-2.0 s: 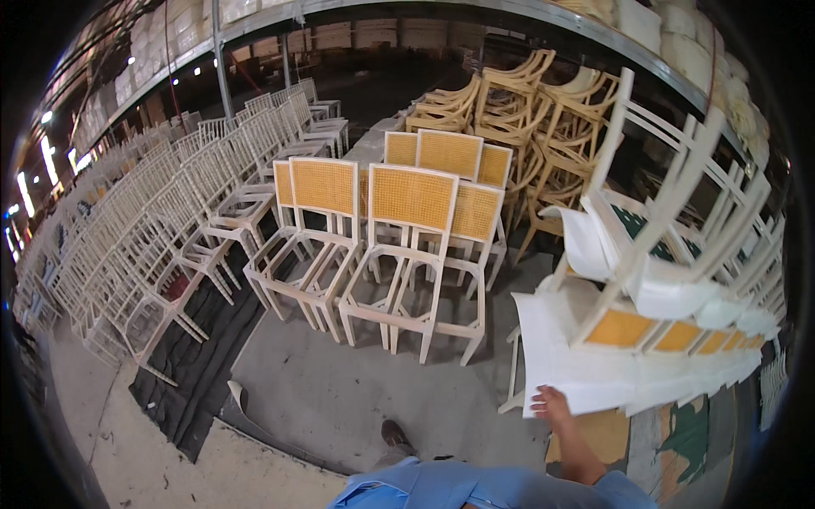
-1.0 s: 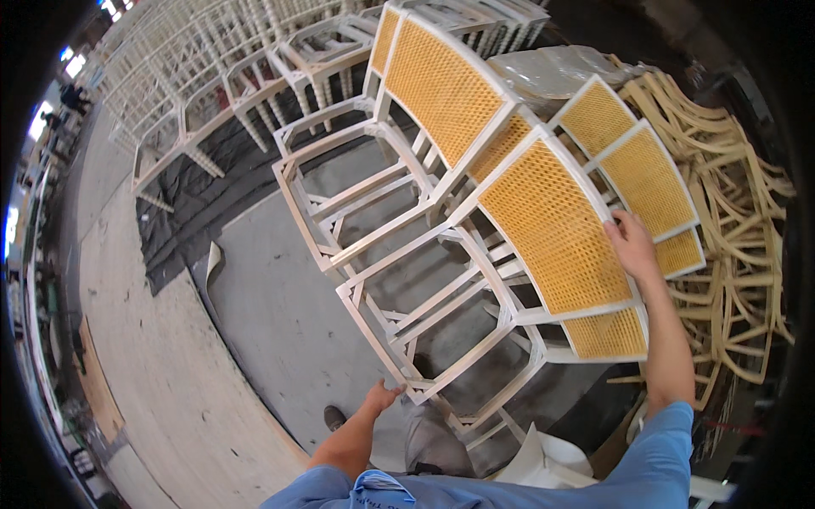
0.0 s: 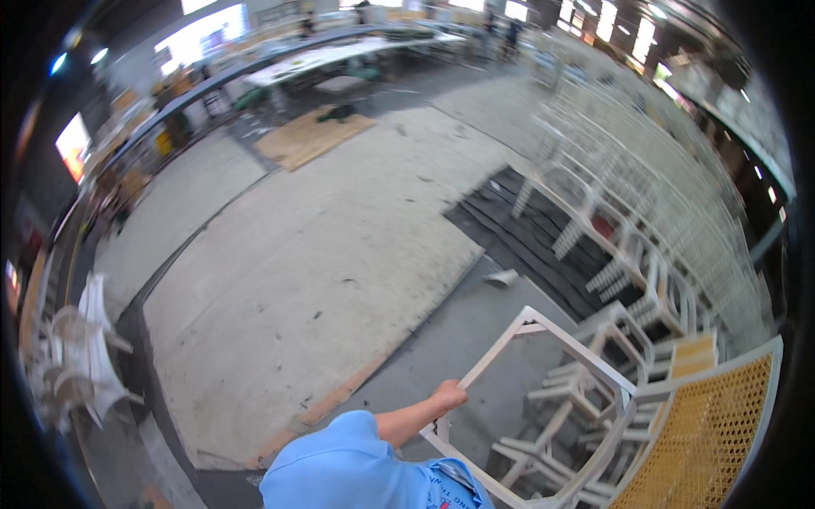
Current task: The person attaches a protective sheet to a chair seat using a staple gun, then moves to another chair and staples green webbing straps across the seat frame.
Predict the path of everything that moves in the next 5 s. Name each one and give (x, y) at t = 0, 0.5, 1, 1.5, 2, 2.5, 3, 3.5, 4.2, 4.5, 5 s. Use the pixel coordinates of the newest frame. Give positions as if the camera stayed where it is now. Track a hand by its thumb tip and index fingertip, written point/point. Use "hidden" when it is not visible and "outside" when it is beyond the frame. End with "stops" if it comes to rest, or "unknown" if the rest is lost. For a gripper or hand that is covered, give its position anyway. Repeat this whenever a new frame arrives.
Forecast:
white wooden chair frame with cane back: (611, 426) (462, 265) (328, 206) (260, 179) (205, 161) (166, 164) (140, 171) (108, 189) (85, 219) (83, 218) (89, 222)
left hand: (470, 396)/(469, 390) (283, 264)/(287, 259) (223, 415)/(231, 423) (139, 260)/(141, 267) (147, 266)/(151, 273) (97, 246)/(99, 251) (103, 234)/(104, 237) (86, 247)/(87, 247) (78, 222)/(82, 222) (81, 218)/(82, 224) (83, 215)/(83, 220)
right hand: (697, 484)/(696, 478) (543, 234)/(546, 237) (363, 123)/(370, 127) (259, 110)/(270, 114) (198, 107)/(203, 109) (157, 123)/(162, 124) (132, 142)/(134, 145) (103, 160)/(105, 161) (82, 217)/(81, 220) (83, 205)/(84, 209) (106, 177)/(107, 178)

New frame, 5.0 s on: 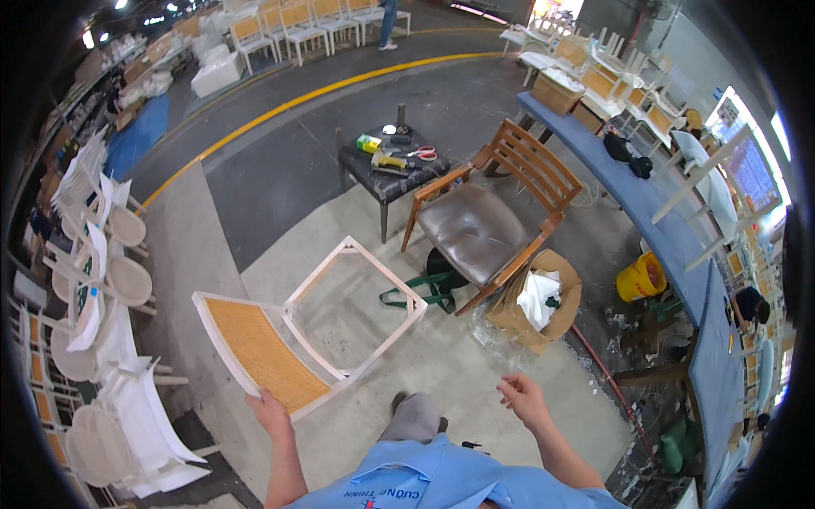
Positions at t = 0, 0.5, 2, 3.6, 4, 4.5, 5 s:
white wooden chair frame with cane back: (306, 337) (308, 342) (342, 349) (328, 331) stops
green webbing strap: (420, 293) (420, 293) (413, 294) (392, 283) (395, 278) (411, 269) (405, 279)
left hand: (258, 386)/(249, 387) (263, 393)/(251, 401) (417, 285)/(403, 291) (394, 266)/(392, 261) (407, 263)/(406, 268) (418, 247)/(405, 260) (404, 270)/(401, 269)
right hand: (500, 385)/(500, 380) (490, 311)/(488, 302) (440, 261)/(441, 260) (366, 243)/(368, 248) (384, 273)/(386, 281) (411, 274)/(402, 286) (399, 266)/(392, 271)

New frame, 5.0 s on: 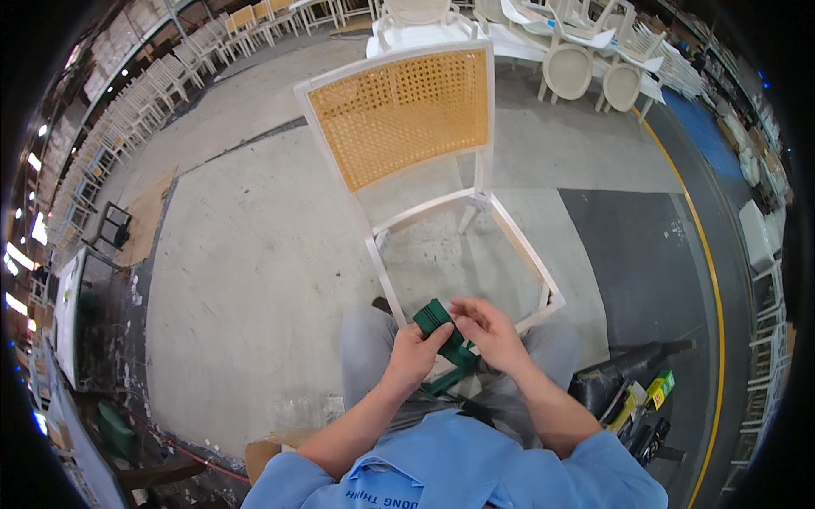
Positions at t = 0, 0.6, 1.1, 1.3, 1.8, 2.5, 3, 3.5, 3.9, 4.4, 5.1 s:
green webbing strap: (446, 341) (436, 341) (427, 318) (423, 307) (422, 291) (418, 299) (430, 308) (423, 298) (428, 295) stops
yellow pneumatic staple gun: (627, 407) (627, 407) (627, 407) (627, 407) (627, 407) (627, 407) (618, 414) (632, 364) (437, 233) (411, 227) (399, 230)
left hand: (447, 328)/(452, 328) (419, 315)/(422, 318) (408, 294)/(403, 290) (397, 266)/(393, 265) (389, 236)/(365, 247) (384, 235)/(383, 241) (390, 222)/(394, 232) (385, 230)/(376, 246) (388, 231)/(374, 245) (389, 231)/(376, 246) (394, 240)/(369, 241)
right hand: (457, 323)/(456, 310) (435, 314)/(430, 305) (419, 285)/(415, 281) (405, 262)/(405, 259) (390, 229)/(392, 227) (450, 242)/(452, 239) (621, 409)/(629, 416) (619, 354)/(629, 338) (418, 221)/(427, 225) (390, 220)/(398, 225) (382, 225)/(391, 230)

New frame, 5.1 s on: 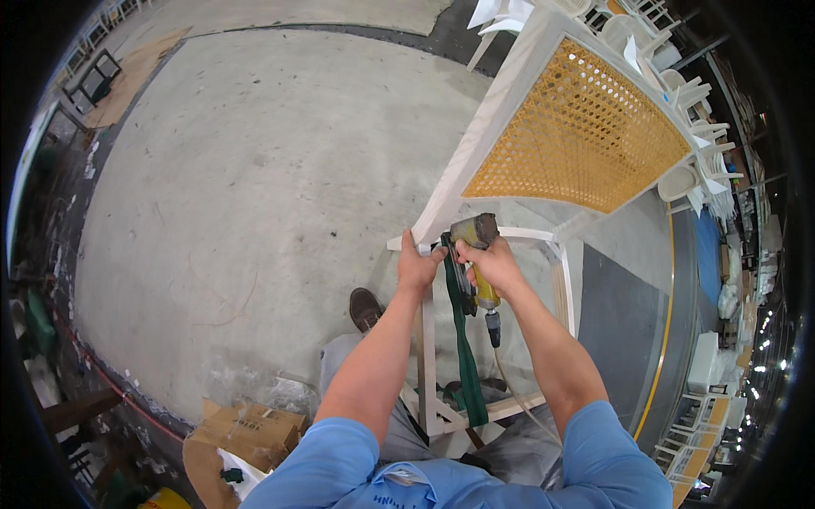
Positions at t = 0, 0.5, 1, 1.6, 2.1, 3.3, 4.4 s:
white wooden chair frame with cane back: (516, 229) (514, 230) (508, 229) (543, 203) (531, 225) stops
green webbing strap: (463, 337) (462, 337) (467, 319) (467, 319) (475, 350) (449, 303) (457, 289)
yellow pneumatic staple gun: (478, 262) (481, 263) (558, 306) (598, 473) (571, 483) stops
left hand: (444, 249)/(406, 229) (444, 248)/(406, 229) (443, 267)/(404, 256) (472, 255)/(456, 229) (482, 331)/(483, 336) (455, 386)/(459, 394) (452, 378)/(455, 387)
right hand: (456, 242)/(460, 249) (463, 241)/(466, 248) (552, 279)/(547, 282) (604, 462)/(594, 462) (575, 471)/(568, 470) (432, 376)/(432, 368) (440, 338)/(434, 342)

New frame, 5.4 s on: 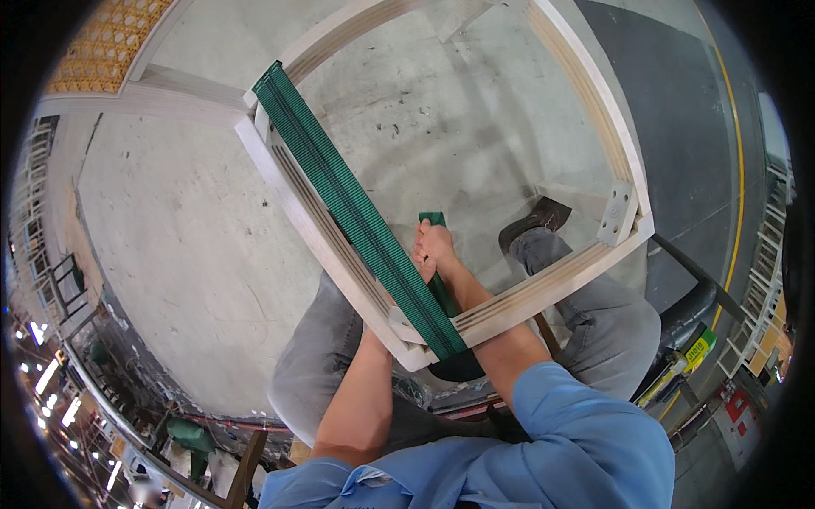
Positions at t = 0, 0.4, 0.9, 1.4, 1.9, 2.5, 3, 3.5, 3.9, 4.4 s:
green webbing strap: (376, 242) (377, 233) (372, 225) (395, 212) (442, 163) (444, 156) (444, 157) (457, 197) (452, 238) (437, 249)
yellow pneumatic staple gun: (662, 375) (662, 375) (662, 375) (668, 380) (579, 413) (542, 362) (526, 369) (611, 395) (587, 390) (545, 362)
left hand: (438, 258)/(437, 267) (447, 274)/(441, 250) (424, 248)/(422, 246) (417, 245)/(424, 238) (470, 230)/(474, 225) (473, 215)/(473, 220) (478, 222)/(478, 222) (476, 300)/(464, 271) (516, 341)/(504, 324) (448, 262)/(468, 267)
right hand: (422, 216)/(415, 226) (404, 200)/(395, 216) (622, 352)/(619, 341) (661, 378)/(673, 367) (555, 418)/(570, 385) (513, 363)/(530, 343) (500, 375)/(516, 349) (587, 388)/(594, 367) (565, 389)/(573, 366) (513, 357)/(523, 334)

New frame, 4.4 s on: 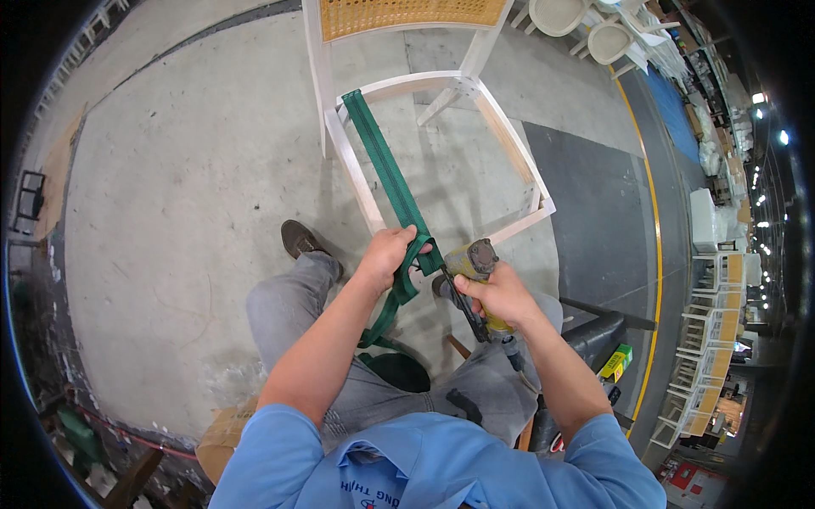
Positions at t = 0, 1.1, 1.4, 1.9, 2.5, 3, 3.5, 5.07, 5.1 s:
green webbing strap: (407, 223) (403, 220) (397, 229) (389, 243) (351, 256) (368, 267) (361, 269) (407, 341) (426, 331)
yellow pneumatic staple gun: (478, 286) (614, 343) (583, 386) (588, 383) stops
red-handled scissors: (558, 443) (558, 443) (558, 443) (558, 443) (578, 436) (439, 309) (402, 302) (588, 440) (588, 440)
left hand: (415, 225)/(424, 238) (407, 247)/(403, 249) (388, 235)/(371, 235) (379, 240)/(381, 255) (337, 291)/(326, 267) (351, 272)/(356, 243) (352, 281)/(360, 251) (415, 346)/(411, 310) (430, 336)/(430, 301)
right hand: (455, 280)/(460, 277) (616, 322)/(610, 324) (595, 364)/(583, 364) (564, 430)/(569, 427) (570, 442)/(580, 424) (440, 323)/(440, 292) (413, 305)/(403, 287) (575, 357)/(579, 347) (562, 344)/(566, 330)

